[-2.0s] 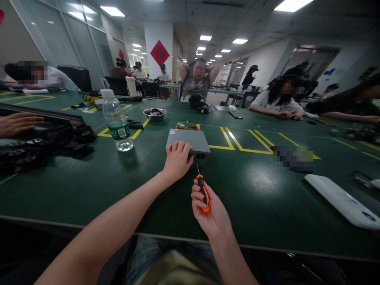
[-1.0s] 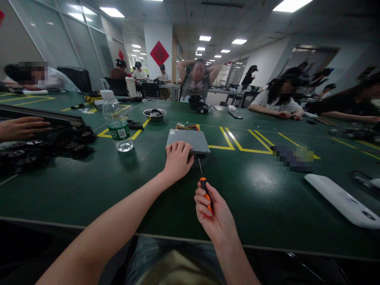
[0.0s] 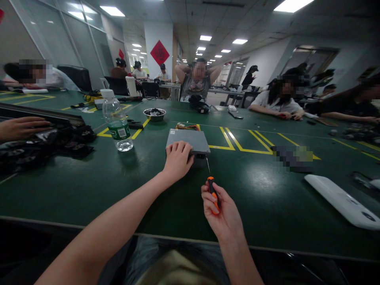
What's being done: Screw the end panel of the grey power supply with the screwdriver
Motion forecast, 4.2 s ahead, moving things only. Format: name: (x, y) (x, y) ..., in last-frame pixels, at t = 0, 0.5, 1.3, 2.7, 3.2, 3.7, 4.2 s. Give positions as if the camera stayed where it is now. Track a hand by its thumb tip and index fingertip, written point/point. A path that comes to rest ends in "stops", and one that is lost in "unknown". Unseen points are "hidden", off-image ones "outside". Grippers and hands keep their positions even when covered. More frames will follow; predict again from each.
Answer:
orange and black screwdriver: (212, 188) (212, 187) (218, 187) (232, 178) (233, 176) (231, 177) (227, 177)
left hand: (192, 156)/(192, 150) (191, 160)/(194, 150) (207, 168)/(215, 166) (198, 171)/(210, 159) stops
right hand: (211, 187)/(211, 183) (213, 188)/(209, 182) (226, 196)/(225, 181) (229, 182)/(227, 173) (226, 179)/(225, 177) (223, 181)/(222, 174) (222, 182)/(222, 174)

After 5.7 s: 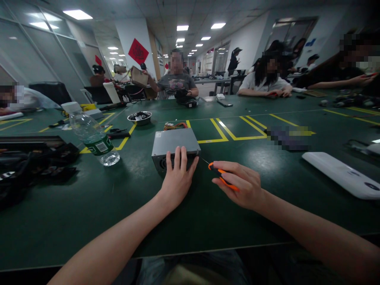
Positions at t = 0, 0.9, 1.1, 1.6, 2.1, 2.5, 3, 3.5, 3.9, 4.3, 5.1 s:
orange and black screwdriver: (220, 173) (220, 173) (217, 180) (217, 178) (217, 184) (221, 174) (216, 171) (206, 181) (207, 178) (207, 176) (208, 174)
left hand: (192, 174)/(199, 157) (192, 174)/(199, 157) (193, 174)/(198, 157) (194, 174)/(199, 157) (193, 173)/(198, 157) (192, 173)/(198, 157) (184, 172)/(194, 159) (178, 163)/(183, 149) stops
right hand: (215, 180)/(218, 181) (214, 180)/(214, 181) (214, 183)/(210, 183) (213, 181)/(211, 183) (209, 188)/(206, 183) (217, 177)/(213, 180) (209, 173)/(206, 177) (203, 181)/(196, 179) (202, 179)/(197, 182) stops

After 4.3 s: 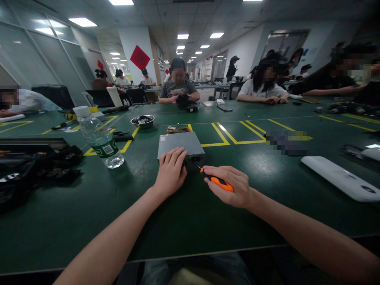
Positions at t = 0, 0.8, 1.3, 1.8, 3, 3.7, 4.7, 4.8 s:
orange and black screwdriver: (214, 178) (215, 176) (213, 180) (205, 187) (205, 190) (211, 183) (208, 188) (206, 189)
right hand: (209, 181)/(206, 185) (210, 180)/(208, 183) (208, 184)/(204, 186) (200, 198)/(194, 195) (202, 201)/(195, 201) (207, 192)/(203, 192) (203, 197)/(197, 196) (202, 198)/(193, 197)

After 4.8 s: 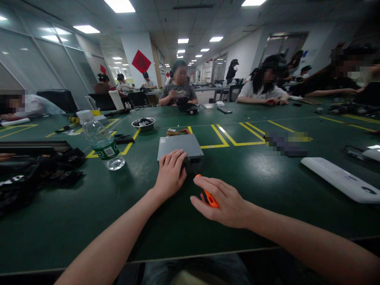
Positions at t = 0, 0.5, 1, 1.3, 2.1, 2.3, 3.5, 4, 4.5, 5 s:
orange and black screwdriver: (204, 190) (204, 190) (205, 188) (203, 190) (210, 183) (206, 187) (205, 189) (206, 188) (211, 183) (210, 184)
left hand: (184, 168)/(188, 154) (184, 167)/(187, 154) (184, 167)/(187, 154) (183, 167)/(188, 154) (184, 167)/(188, 154) (183, 168)/(188, 154) (184, 167)/(187, 154) (184, 166)/(187, 154) (182, 171)/(190, 164) (180, 171)/(190, 164)
right hand: (200, 199)/(192, 198) (201, 199)/(192, 197) (202, 199)/(193, 197) (200, 199)/(192, 197) (207, 192)/(201, 191) (205, 194)/(197, 193) (203, 196)/(196, 195) (204, 196)/(195, 194) (209, 190)/(203, 187) (207, 192)/(201, 191)

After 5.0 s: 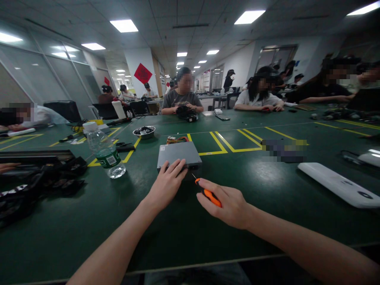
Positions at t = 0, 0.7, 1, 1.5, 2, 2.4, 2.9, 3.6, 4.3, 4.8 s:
orange and black screwdriver: (207, 191) (207, 190) (206, 190) (221, 186) (221, 185) (218, 190) (215, 197) (214, 191) (212, 187) (213, 186)
left hand: (179, 179)/(189, 171) (185, 169)/(189, 161) (185, 168)/(189, 161) (185, 169)/(189, 161) (185, 169)/(189, 161) (184, 172)/(189, 161) (185, 174)/(189, 161) (187, 180)/(196, 169) stops
right hand: (204, 198)/(198, 197) (206, 197)/(200, 197) (204, 198)/(198, 198) (215, 194)/(213, 194) (216, 191)/(214, 192) (214, 194)/(211, 200) (210, 207)/(212, 213) (208, 194)/(205, 194) stops

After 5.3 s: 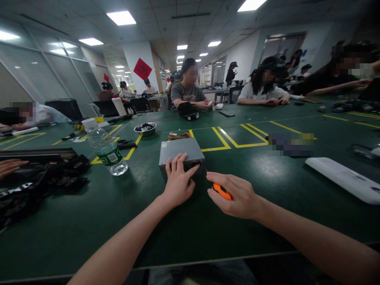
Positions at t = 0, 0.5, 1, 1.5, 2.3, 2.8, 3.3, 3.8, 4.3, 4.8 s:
orange and black screwdriver: (217, 185) (218, 182) (219, 183) (216, 183) (221, 180) (218, 184) (218, 184) (223, 182) (224, 190) (225, 188)
right hand: (211, 191)/(207, 192) (213, 188)/(209, 188) (215, 188)/(211, 190) (213, 189)/(206, 188) (215, 186)/(209, 185) (212, 189)/(206, 188) (213, 189)/(208, 189) (227, 187)/(218, 184) (219, 195)/(223, 186) (223, 192)/(224, 186)

